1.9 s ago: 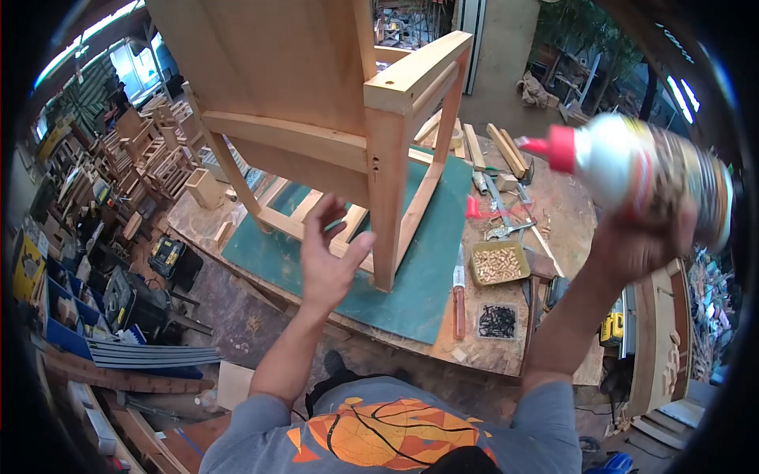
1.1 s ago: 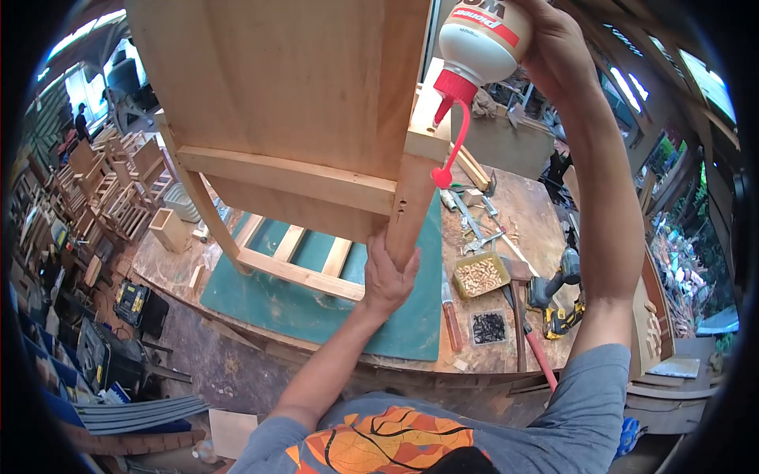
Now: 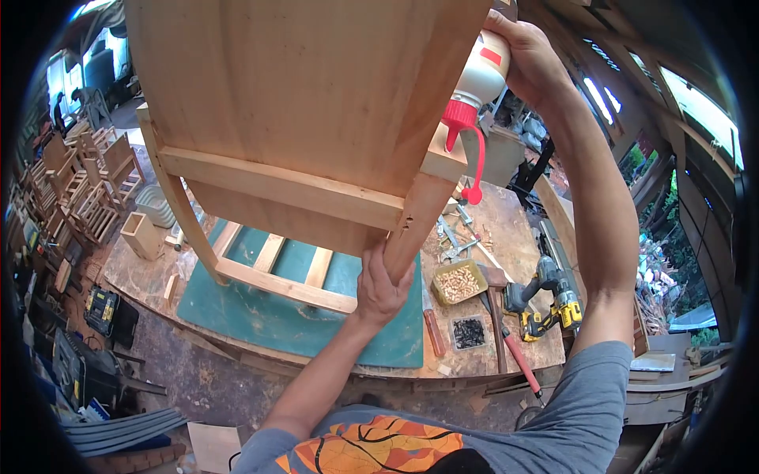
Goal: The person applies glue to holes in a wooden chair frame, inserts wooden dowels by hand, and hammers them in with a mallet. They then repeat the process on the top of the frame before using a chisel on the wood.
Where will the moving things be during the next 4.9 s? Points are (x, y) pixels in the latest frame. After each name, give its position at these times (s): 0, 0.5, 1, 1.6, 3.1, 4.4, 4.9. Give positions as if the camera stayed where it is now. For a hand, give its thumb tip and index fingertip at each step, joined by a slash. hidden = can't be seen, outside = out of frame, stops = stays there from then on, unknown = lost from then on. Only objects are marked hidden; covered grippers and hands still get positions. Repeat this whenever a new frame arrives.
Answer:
white wood glue bottle with red cap: (484, 65) (562, 63) (520, 139) (570, 222) (489, 295) (453, 318) (525, 329)
left hand: (412, 267)/(382, 240) (411, 269)/(381, 239) (408, 266)/(380, 241) (406, 265)/(375, 242) (407, 278)/(385, 238) (405, 281)/(381, 237) (395, 283)/(378, 244)
right hand: (475, 16)/(461, 14) (609, 54)/(586, 34) (559, 139)/(537, 114) (581, 263)/(591, 193) (492, 320)/(526, 264) (438, 324)/(519, 298) (550, 396)/(571, 308)

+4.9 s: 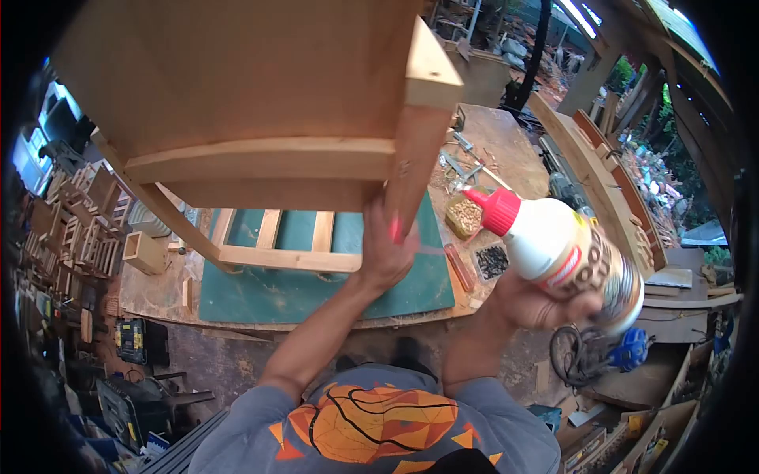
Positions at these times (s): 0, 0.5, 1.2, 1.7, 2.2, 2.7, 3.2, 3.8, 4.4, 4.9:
white wood glue bottle with red cap: (567, 258) (461, 119) (476, 106) (418, 234) (420, 201) (418, 208) stops
left hand: (413, 227)/(385, 189) (384, 240)/(350, 219) (385, 238)/(344, 215) (448, 250)/(412, 218) (440, 201)/(415, 186) (445, 246)/(418, 226) (389, 244)/(342, 227) (392, 233)/(360, 212) (394, 237)/(353, 215) (389, 237)/(352, 217)
right hand: (600, 328)/(608, 230) (499, 108)/(471, 92) (507, 95)/(485, 77) (429, 219)/(403, 223) (471, 211)/(470, 210) (488, 170)/(487, 165) (413, 164)/(416, 151) (413, 164)/(410, 155) (409, 162)/(413, 153) (407, 152)/(393, 128)

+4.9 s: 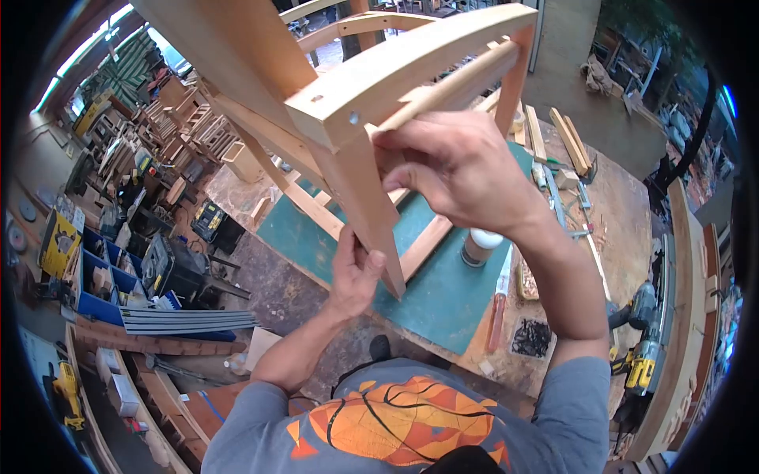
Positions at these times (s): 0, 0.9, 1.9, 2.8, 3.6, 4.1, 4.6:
small wooden dowel: hidden hidden (364, 131) (353, 117) (362, 118) stops
left hand: (381, 252)/(370, 216) (378, 257)/(372, 229) (381, 264)/(379, 229) (384, 263)/(380, 228) (385, 262)/(379, 232) (418, 331)/(418, 303) (361, 342)/(363, 336)
right hand: (396, 174)/(389, 141) (547, 279)/(551, 283) (373, 151)/(368, 132) (346, 132)/(358, 97) (542, 274)/(543, 273) (503, 307)/(506, 299) (389, 260)/(346, 248)

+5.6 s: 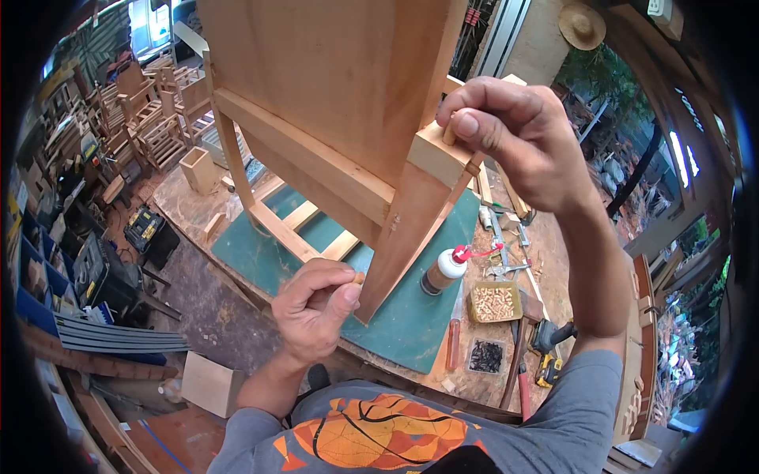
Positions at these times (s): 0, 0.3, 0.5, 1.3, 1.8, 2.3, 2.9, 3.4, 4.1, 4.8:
small wooden dowel: (359, 278) (348, 272) (368, 254) (400, 224) (397, 220) hidden hidden hidden (396, 224) (396, 224)
left hand: (351, 289)/(348, 273) (343, 282)/(341, 268) (360, 261)/(356, 246) (395, 233)/(395, 222) (385, 234)/(402, 221) (392, 238)/(397, 213) (348, 307)/(338, 290) (428, 345)/(428, 330) (390, 243)/(380, 230) (394, 238)/(382, 233)
right hand: (450, 118)/(447, 126) (450, 131)/(445, 124) (449, 127)/(438, 124) (500, 106)/(454, 99) (481, 111)/(459, 111) (493, 112)/(457, 106) (493, 309)/(491, 302) (485, 315)/(484, 314) (428, 297)/(433, 275) (369, 303)/(397, 256)

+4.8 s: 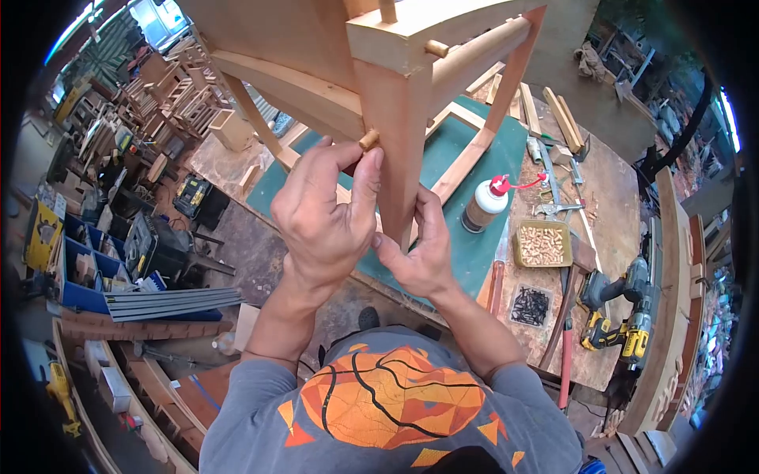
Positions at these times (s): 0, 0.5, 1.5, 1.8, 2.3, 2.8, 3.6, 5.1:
wooden mallet: (582, 255) (582, 255) (598, 257) (640, 281) (484, 161) (520, 193) (480, 143) (541, 131)
left hand: (375, 158)/(359, 153) (364, 151)/(361, 151) (330, 176)/(385, 165) (355, 164)/(392, 164) (364, 163)/(392, 148) (355, 163)/(393, 159) (345, 166)/(384, 160) (355, 169)/(391, 164)
right hand: (373, 239)/(406, 184) (376, 243)/(411, 184) (577, 310)/(590, 301) (580, 317)/(586, 308) (452, 232)/(486, 208) (452, 228)/(454, 211) (454, 229)/(471, 197) (432, 234)/(519, 199)

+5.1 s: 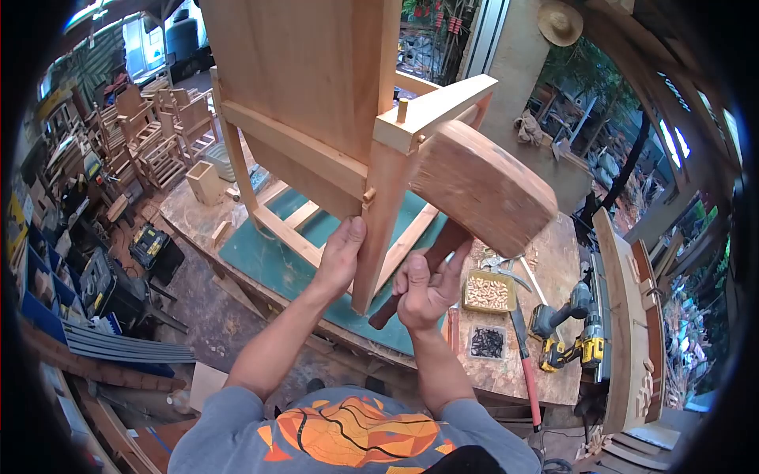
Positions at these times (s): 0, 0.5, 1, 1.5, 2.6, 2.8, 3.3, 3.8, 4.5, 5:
wooden mallet: (484, 190) (550, 74) (464, 50) (452, 56) (331, 247) (341, 237) (335, 236) (340, 256) (327, 249) (448, 313)
left hand: (356, 219)/(376, 219) (359, 219)/(375, 227) (363, 221)/(376, 225) (362, 223)/(374, 225) (368, 253)/(380, 231) (377, 235)/(387, 215) (394, 220)/(398, 204) (351, 242)/(370, 231) (379, 227)/(379, 215) (402, 267)/(365, 220)
right hand: (417, 260)/(473, 231) (579, 213)/(601, 137) (575, 148)/(553, 46) (565, 157)/(524, 67) (430, 315)/(381, 286) (437, 306)/(393, 275) (449, 300)/(391, 269) (434, 317)/(385, 291) (420, 327)/(366, 298) (428, 368)/(440, 347)

